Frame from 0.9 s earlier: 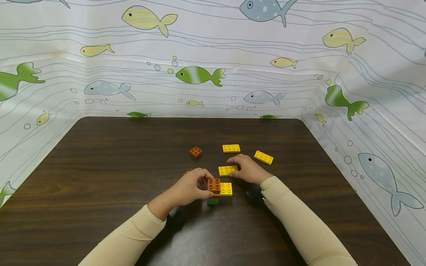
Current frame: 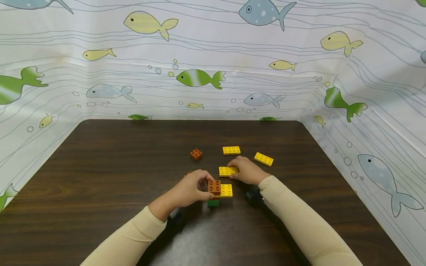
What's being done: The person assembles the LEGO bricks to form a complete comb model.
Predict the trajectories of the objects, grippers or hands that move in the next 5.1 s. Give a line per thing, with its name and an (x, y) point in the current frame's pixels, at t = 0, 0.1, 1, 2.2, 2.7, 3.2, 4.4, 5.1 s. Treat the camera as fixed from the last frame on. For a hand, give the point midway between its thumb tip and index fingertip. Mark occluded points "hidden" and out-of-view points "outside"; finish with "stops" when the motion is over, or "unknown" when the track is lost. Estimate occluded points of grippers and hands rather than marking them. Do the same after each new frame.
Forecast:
yellow flat 2x4 LEGO plate: (228, 171) (228, 171) (227, 170) (222, 182) stops
left hand: (210, 191) (210, 191) (210, 192) (209, 192) (209, 192) (210, 192) (209, 188) (198, 183)
right hand: (225, 173) (225, 173) (224, 174) (219, 186) stops

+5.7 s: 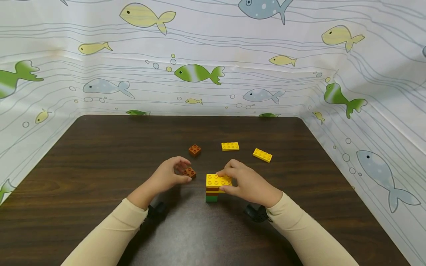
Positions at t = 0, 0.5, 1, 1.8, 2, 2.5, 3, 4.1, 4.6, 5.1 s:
brown 2x2 LEGO brick: (190, 173) (190, 173) (189, 174) (189, 174) (189, 174) (187, 169) (188, 165) (202, 170) (206, 175) (210, 177)
left hand: (187, 173) (184, 173) (185, 176) (184, 178) (184, 177) (183, 172) (185, 168) (198, 173) (202, 178) (205, 181)

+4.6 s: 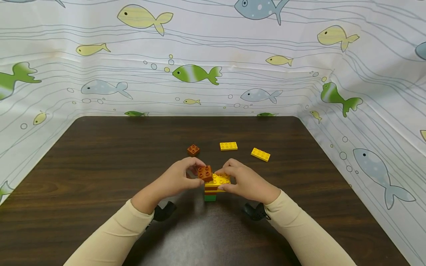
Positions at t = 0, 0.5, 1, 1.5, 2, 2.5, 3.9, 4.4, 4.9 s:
right hand: (214, 184) (214, 184) (215, 184) (215, 183) (214, 183) (211, 179) (211, 180) (223, 164) (242, 151)

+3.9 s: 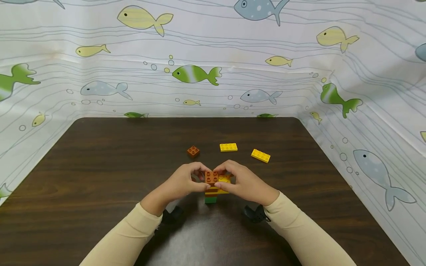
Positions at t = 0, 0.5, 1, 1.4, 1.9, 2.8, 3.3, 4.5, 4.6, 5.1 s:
yellow flat 2x4 LEGO plate: (260, 156) (260, 156) (260, 156) (260, 156) (260, 156) (261, 156) (261, 156) (241, 156) (239, 157) (233, 159)
right hand: (212, 181) (223, 166) (242, 152) (253, 148) (259, 150) (259, 156) (260, 157) (240, 158) (238, 159) (232, 161)

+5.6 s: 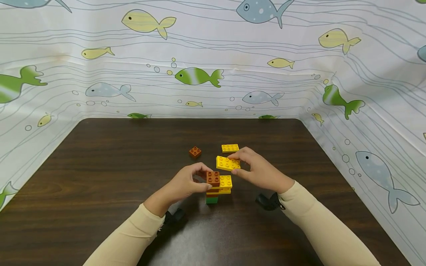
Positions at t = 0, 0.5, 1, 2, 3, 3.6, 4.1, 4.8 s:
yellow flat 2x4 LEGO plate: (228, 164) (223, 170) (220, 173) stops
left hand: (208, 183) (208, 183) (208, 183) (208, 183) (209, 177) (209, 178) (209, 178) (197, 165)
right hand: (228, 167) (223, 174) (220, 176) (219, 179) stops

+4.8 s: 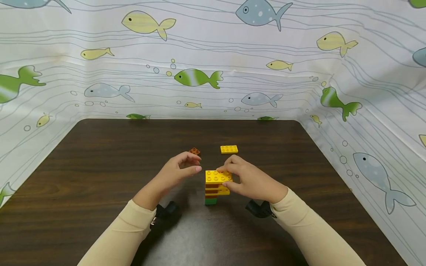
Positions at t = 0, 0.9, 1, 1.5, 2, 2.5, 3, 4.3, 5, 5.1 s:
brown 2x2 LEGO brick: (194, 151) (194, 151) (194, 151) (194, 151) (194, 152) (194, 153) (194, 151) (195, 141) (203, 151) (204, 153)
left hand: (196, 166) (185, 150) (186, 149) (188, 151) (189, 152) (189, 155) (188, 153) (189, 143) (197, 153) (198, 155)

